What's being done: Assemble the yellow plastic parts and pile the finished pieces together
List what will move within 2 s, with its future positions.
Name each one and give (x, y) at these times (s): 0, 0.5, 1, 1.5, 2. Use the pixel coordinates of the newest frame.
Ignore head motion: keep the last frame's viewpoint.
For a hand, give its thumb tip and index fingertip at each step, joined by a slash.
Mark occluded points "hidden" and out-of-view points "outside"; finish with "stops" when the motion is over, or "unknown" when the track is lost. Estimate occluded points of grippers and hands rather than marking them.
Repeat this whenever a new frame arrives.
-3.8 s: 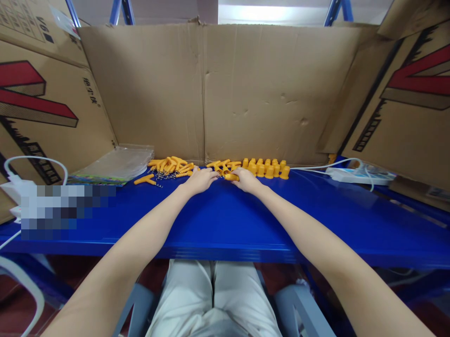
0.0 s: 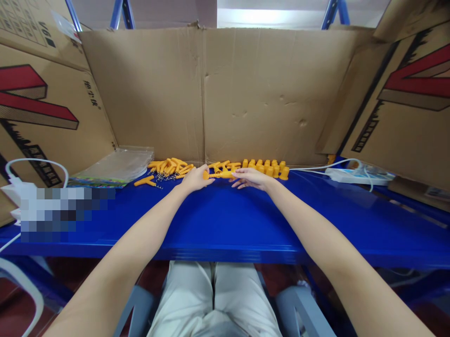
yellow T-handle corkscrew spindle: (210, 175) (209, 175) (209, 175) (209, 175) (209, 160)
yellow bell-shaped sleeve: (226, 174) (227, 175) (228, 175) (228, 174) (224, 159)
left hand: (214, 180)/(209, 176) (214, 180)/(209, 175) (214, 180)/(209, 175) (213, 180)/(209, 174) (203, 178)/(200, 166)
right hand: (231, 175)/(228, 176) (230, 170)/(231, 178) (231, 167)/(230, 178) (229, 170)/(227, 170) (221, 158)/(224, 153)

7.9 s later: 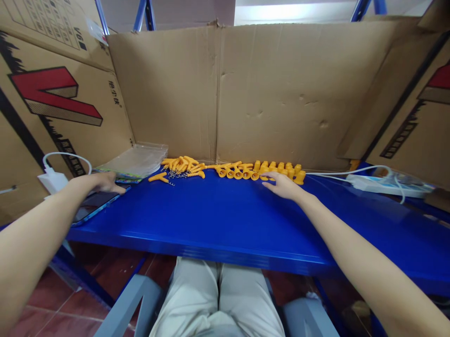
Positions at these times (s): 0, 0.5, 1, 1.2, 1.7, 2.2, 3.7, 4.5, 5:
yellow T-handle corkscrew spindle: (160, 178) (160, 178) (160, 178) (160, 178) hidden hidden (195, 186) stops
yellow bell-shaped sleeve: hidden hidden hidden hidden hidden (285, 174) (265, 179) stops
right hand: (262, 182)/(258, 177) (262, 183)/(257, 177) (262, 183)/(257, 178) (262, 184)/(257, 178) (262, 183)/(257, 177) (285, 172)/(279, 170) (264, 174)/(264, 172) (261, 180)/(263, 176) (261, 180)/(263, 177)

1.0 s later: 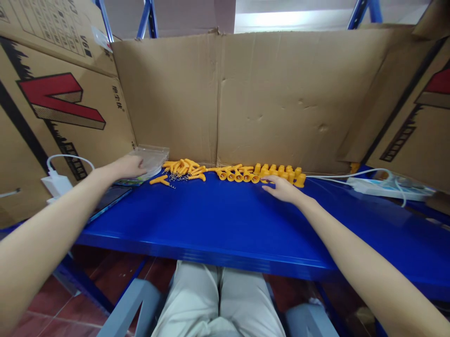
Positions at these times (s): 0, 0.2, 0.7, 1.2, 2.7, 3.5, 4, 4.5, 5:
yellow T-handle corkscrew spindle: (160, 181) (160, 181) hidden hidden (195, 189) (195, 189) (195, 189) (195, 189) (201, 188)
yellow bell-shaped sleeve: hidden hidden hidden (286, 177) (266, 182) (265, 184) stops
left hand: (147, 172)/(142, 171) (169, 173)/(173, 173) unknown
right hand: (263, 186)/(258, 181) (263, 187)/(258, 180) (263, 186)/(258, 180) (285, 175)/(280, 173) (265, 177)/(265, 175) (261, 182)/(264, 179) (262, 183)/(264, 180) (262, 185)/(265, 183) (259, 188)/(265, 188)

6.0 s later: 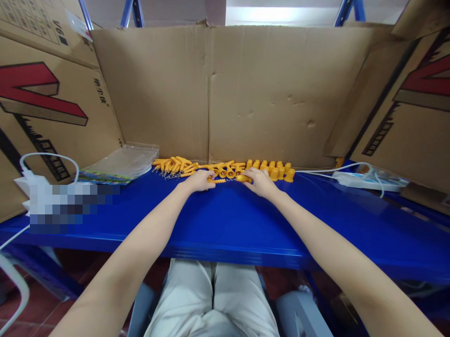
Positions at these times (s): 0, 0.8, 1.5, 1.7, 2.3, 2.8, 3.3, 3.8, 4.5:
left hand: (213, 185)/(213, 183) (218, 178)/(219, 176) (216, 179)/(216, 175) (219, 180)/(216, 174) stops
right hand: (243, 182)/(239, 176) (236, 179)/(235, 170) (237, 179)/(239, 171) (238, 175)/(240, 177) (239, 179)/(238, 173) (242, 171)/(238, 173) (240, 174)/(238, 178) stops

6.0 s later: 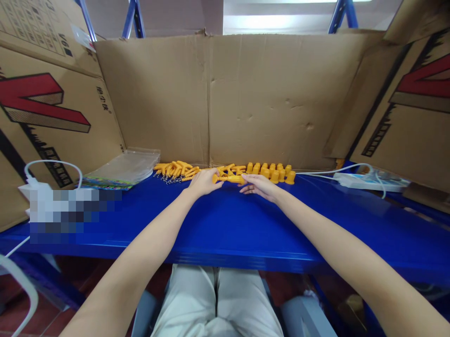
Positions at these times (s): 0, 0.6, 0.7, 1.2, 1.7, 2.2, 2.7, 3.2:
yellow T-handle corkscrew spindle: (219, 179) (226, 157) (228, 157) (234, 164) (216, 163) (208, 167) stops
yellow bell-shaped sleeve: (236, 179) (239, 157) (238, 160) (237, 171) (221, 170) (211, 173) stops
left hand: (222, 182)/(218, 176) (216, 182)/(213, 167) (216, 183)/(213, 170) (215, 185)/(214, 174) (209, 187)/(203, 186) (205, 187)/(201, 181) (202, 184)/(204, 180) (196, 184)/(198, 177)
right hand: (241, 175)/(240, 179) (236, 157)/(239, 152) (234, 162)/(234, 155) (237, 173)/(232, 166) (222, 172)/(214, 165) (208, 175)/(204, 174) (214, 174)/(211, 169) (265, 176)/(262, 168)

